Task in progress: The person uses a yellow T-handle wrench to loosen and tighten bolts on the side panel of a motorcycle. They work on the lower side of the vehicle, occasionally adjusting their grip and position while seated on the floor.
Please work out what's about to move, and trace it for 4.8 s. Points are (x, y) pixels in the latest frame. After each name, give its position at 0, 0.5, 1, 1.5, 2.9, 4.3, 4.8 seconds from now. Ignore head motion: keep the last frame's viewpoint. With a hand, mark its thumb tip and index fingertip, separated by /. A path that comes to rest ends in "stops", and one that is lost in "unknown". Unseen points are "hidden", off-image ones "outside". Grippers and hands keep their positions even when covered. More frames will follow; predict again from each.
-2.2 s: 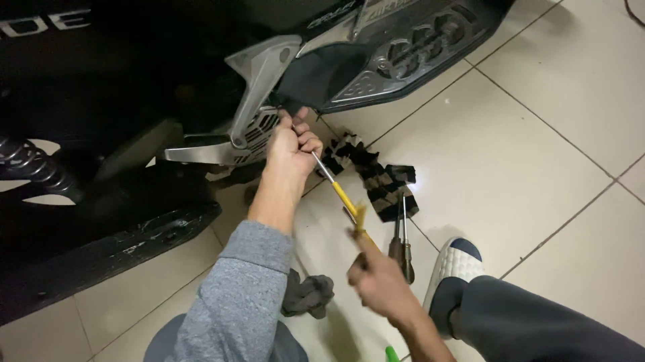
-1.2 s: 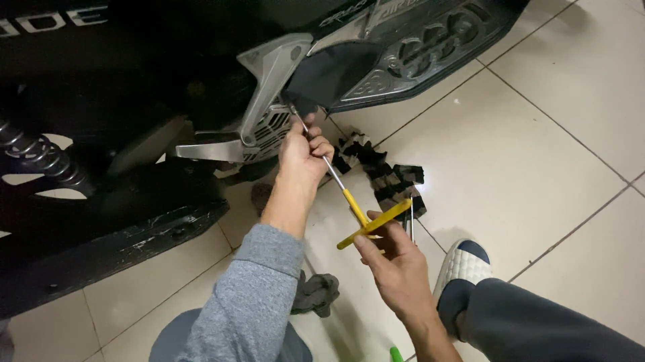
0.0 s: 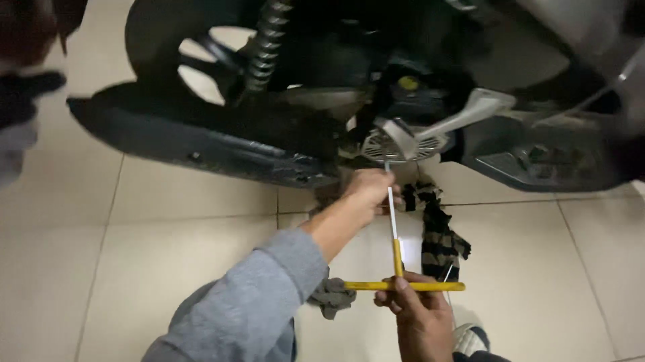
yellow T-handle wrench: (396, 240) (394, 230) (392, 229) (383, 229) (380, 225) (368, 224) (379, 224)
left hand: (391, 176)/(398, 177) (397, 174)/(401, 173) (386, 186)/(387, 184) (376, 171)/(376, 180) (374, 172)/(379, 176) (371, 176)/(378, 179) (374, 174)/(381, 172)
right hand: (401, 280)/(402, 277) (388, 268)/(387, 266) (399, 268)/(394, 266) (393, 268)/(392, 267) (384, 258)/(385, 253) (334, 289)/(349, 250) (379, 286)/(406, 241)

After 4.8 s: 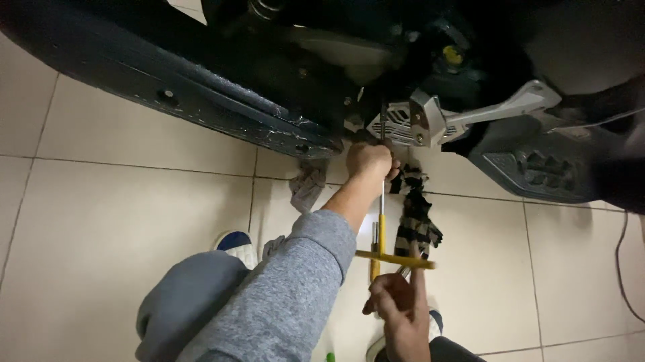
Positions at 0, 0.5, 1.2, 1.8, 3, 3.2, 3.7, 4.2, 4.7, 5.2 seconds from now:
yellow T-handle wrench: (382, 216) (369, 214) (379, 217) (376, 216) (380, 216) (371, 218) (374, 221) (367, 220) (369, 221) (375, 221)
left hand: (380, 157)/(389, 155) (378, 147)/(385, 141) (381, 146)/(385, 137) (380, 139)/(383, 132) (382, 153)/(385, 178) (380, 162)/(374, 171) (387, 155)/(376, 166) (388, 156)/(373, 159) (385, 155)/(366, 157) (383, 158)/(390, 166)
right hand: (380, 290)/(414, 242) (385, 284)/(404, 244) (383, 285)/(395, 253) (353, 280)/(357, 257) (371, 270)/(375, 245) (362, 278)/(365, 251) (377, 279)/(387, 249) (415, 285)/(419, 263) (431, 283)/(429, 270) (427, 269)/(408, 264)

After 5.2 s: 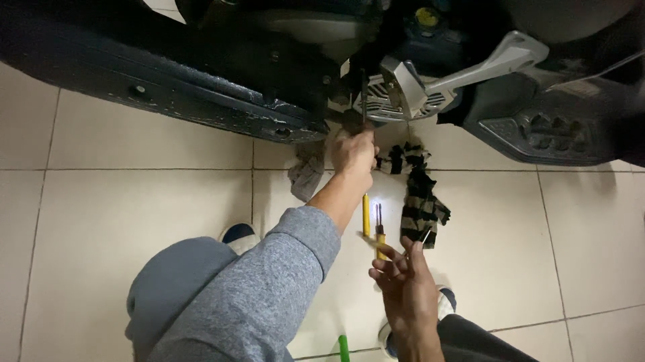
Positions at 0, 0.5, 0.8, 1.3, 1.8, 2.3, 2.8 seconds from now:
yellow T-handle wrench: (366, 199) (366, 200) (364, 201) (366, 208) (369, 246) (365, 281) (363, 279)
left hand: (370, 135)/(377, 143) (366, 131)/(370, 135) (364, 138)/(370, 137) (359, 126)/(372, 132) (363, 106)/(363, 121) (379, 91)/(371, 102) (369, 91)/(363, 96)
right hand: (419, 242)/(402, 240) (394, 240)/(397, 230) (362, 231)/(380, 218) (363, 231)/(370, 210) (364, 264)/(367, 251) (364, 299)/(362, 289) (366, 296)/(367, 292)

